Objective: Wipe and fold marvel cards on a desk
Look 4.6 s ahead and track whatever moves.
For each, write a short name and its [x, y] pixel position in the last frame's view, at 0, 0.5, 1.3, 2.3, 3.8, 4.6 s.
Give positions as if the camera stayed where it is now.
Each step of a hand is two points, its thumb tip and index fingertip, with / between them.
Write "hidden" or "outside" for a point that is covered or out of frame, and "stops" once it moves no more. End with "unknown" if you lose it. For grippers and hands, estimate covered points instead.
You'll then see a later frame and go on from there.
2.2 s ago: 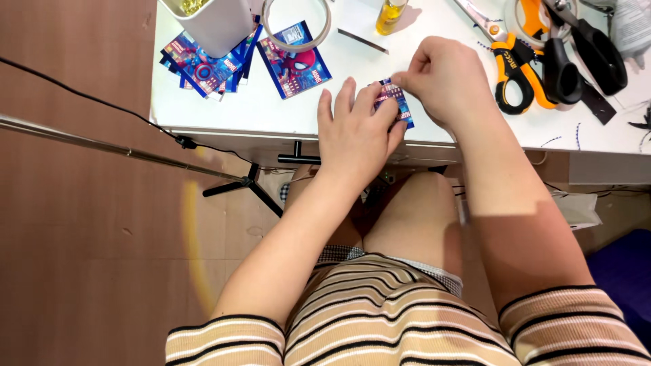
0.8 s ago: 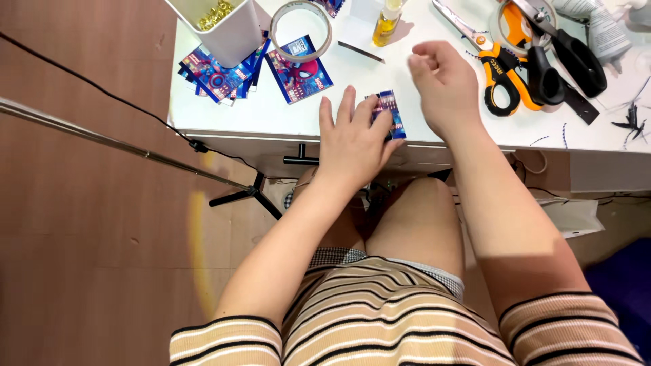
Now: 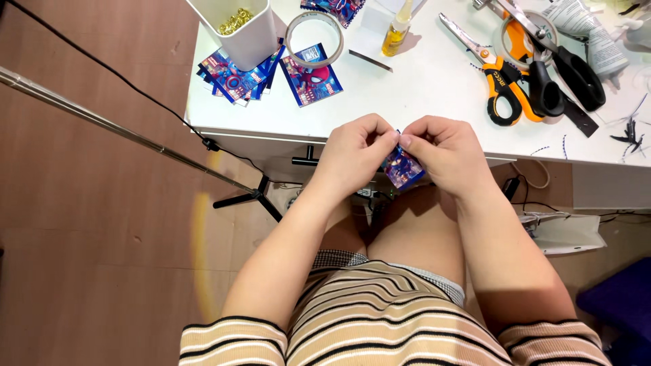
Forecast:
blue Marvel card with white back: [402, 166] [398, 165] [393, 128] [349, 34] [391, 38] [387, 39]
Spider-Man Marvel card: [310, 75] [310, 75] [310, 75] [310, 75] [310, 75] [310, 91]
small spray bottle of yellow liquid: [398, 32] [398, 32] [398, 32] [398, 32] [419, 18] [414, 24]
left hand: [393, 134]/[395, 141] [388, 122]/[388, 136] [381, 120]/[375, 96] [335, 62]/[329, 23] [371, 49]/[377, 36] [342, 150]/[320, 102]
right hand: [401, 140]/[399, 139] [410, 153]/[405, 155] [424, 139]/[422, 143] [399, 26]/outside [417, 28]/outside [447, 20]/outside

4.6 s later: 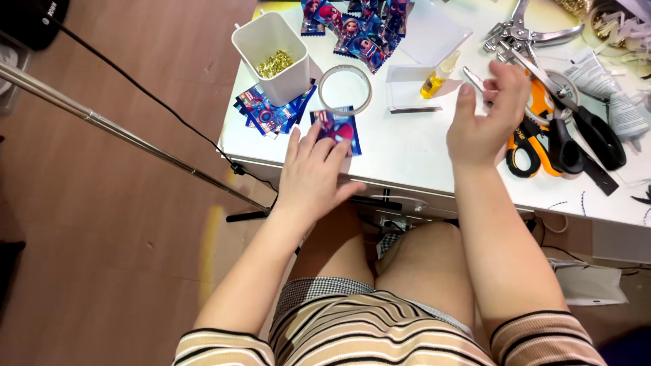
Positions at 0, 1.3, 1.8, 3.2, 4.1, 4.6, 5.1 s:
Spider-Man Marvel card: [337, 131] [412, 227] [400, 215] [410, 236] [410, 171] [410, 162] [405, 160]
left hand: [362, 188]/[345, 142] [389, 215]/[382, 173] [397, 217]/[379, 184] [403, 213]/[403, 207] [412, 156]/[414, 130] [416, 187]/[421, 174] [416, 185]/[420, 175]
right hand: [472, 84]/[490, 66] [430, 188]/[433, 180] [400, 223]/[414, 195] [425, 218]/[422, 215] [428, 173]/[431, 171] [429, 170]/[438, 158] [411, 143]/[425, 132]

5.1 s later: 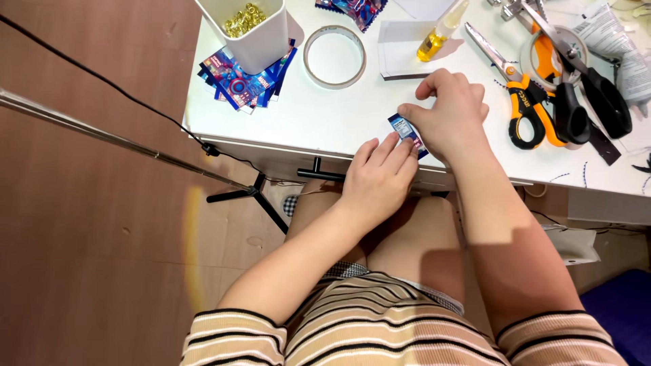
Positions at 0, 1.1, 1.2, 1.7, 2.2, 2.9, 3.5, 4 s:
Spider-Man Marvel card: [406, 137] [404, 134] [405, 134] [416, 144] [420, 120] [418, 100] [405, 127] [403, 126]
left hand: [412, 162]/[416, 150] [410, 163]/[417, 147] [410, 163]/[417, 147] [406, 139]/[409, 130] [403, 111]/[401, 105] [401, 101]/[399, 100] [392, 127]/[393, 118] [398, 136]/[395, 118]
right hand: [405, 113]/[420, 100] [409, 121]/[427, 102] [401, 112]/[418, 96] [446, 102]/[452, 97] [457, 93]/[455, 95] [430, 99]/[447, 85] [429, 107]/[426, 98] [418, 124]/[417, 109]

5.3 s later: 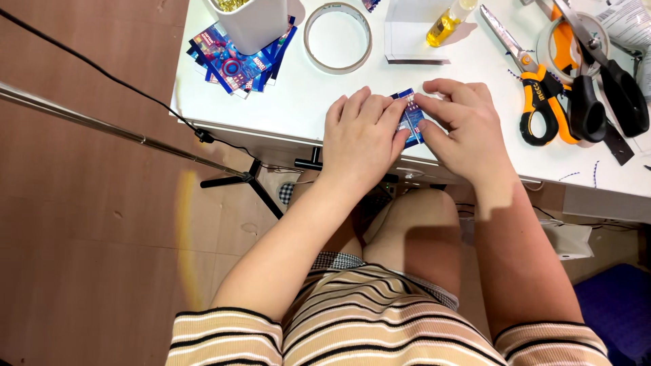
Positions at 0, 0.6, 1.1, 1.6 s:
right hand: [422, 120]/[413, 96] [421, 120]/[412, 97] [425, 122]/[432, 105] [419, 126]/[425, 121]

